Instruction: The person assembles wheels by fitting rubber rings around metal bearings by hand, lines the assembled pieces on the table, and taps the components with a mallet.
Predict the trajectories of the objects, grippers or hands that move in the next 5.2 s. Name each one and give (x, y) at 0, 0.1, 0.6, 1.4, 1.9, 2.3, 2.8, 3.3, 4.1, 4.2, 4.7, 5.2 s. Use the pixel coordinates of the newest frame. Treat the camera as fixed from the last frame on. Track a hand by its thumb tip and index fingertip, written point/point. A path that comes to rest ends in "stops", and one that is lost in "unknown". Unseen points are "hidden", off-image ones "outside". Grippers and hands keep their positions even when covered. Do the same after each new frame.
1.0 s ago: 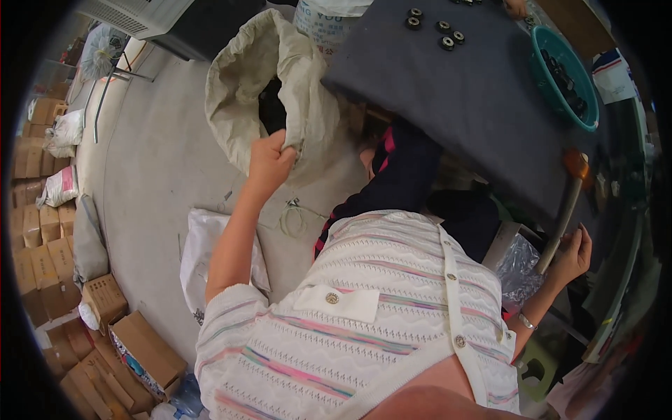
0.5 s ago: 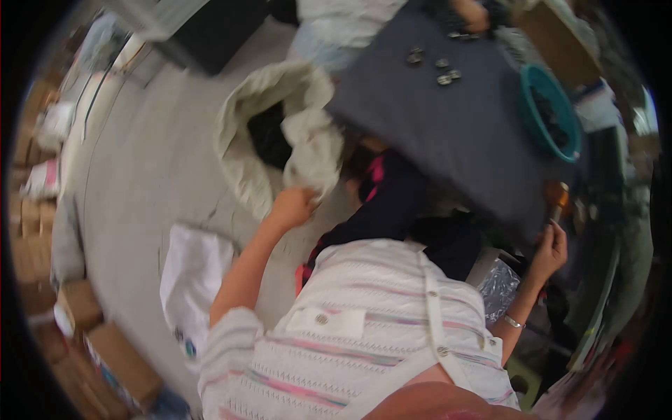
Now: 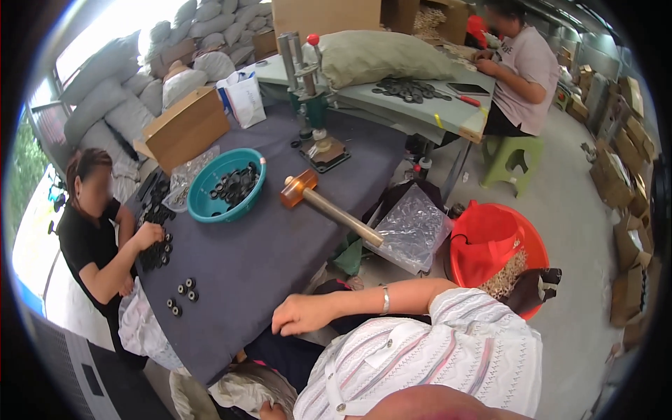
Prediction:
cream woven sack: (233, 395) (230, 396) (225, 398) (224, 399) (236, 414) (226, 414) stops
orange-headed mallet with wooden handle: (326, 206) (326, 206) (326, 206) (326, 206) (326, 206) (326, 206) (319, 207) (263, 261) (209, 305) (209, 305) (174, 288) (173, 288)
small black wheel with metal bearing: (192, 295) (192, 295) (192, 295) (192, 295) (192, 295) (192, 295) (191, 297) (218, 297) stops
left hand: (273, 400)/(266, 396) (272, 399)/(266, 395) (276, 402)/(270, 399) (277, 403)/(270, 400) (271, 410)/(265, 409) (231, 379)/(226, 375) (196, 297)/(187, 296) (221, 298)/(209, 288) (164, 323)/(166, 322) stops
right hand: (284, 334)/(277, 333) (280, 347)/(269, 346) (274, 385)/(252, 389) (272, 388)/(249, 394) (327, 212)/(327, 205) (339, 192)/(348, 185) (323, 200)/(329, 194) (286, 252)/(270, 235) (251, 289)/(214, 282) (249, 288)/(213, 279) (201, 269)/(170, 258) (195, 273)/(166, 262)

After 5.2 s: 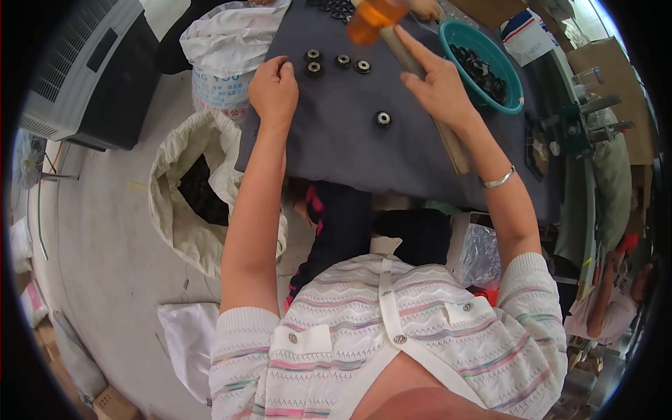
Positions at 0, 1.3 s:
orange-headed mallet with wooden handle: (412, 69) (371, 82)
right hand: (407, 78)/(397, 32) (374, 93)/(357, 49)

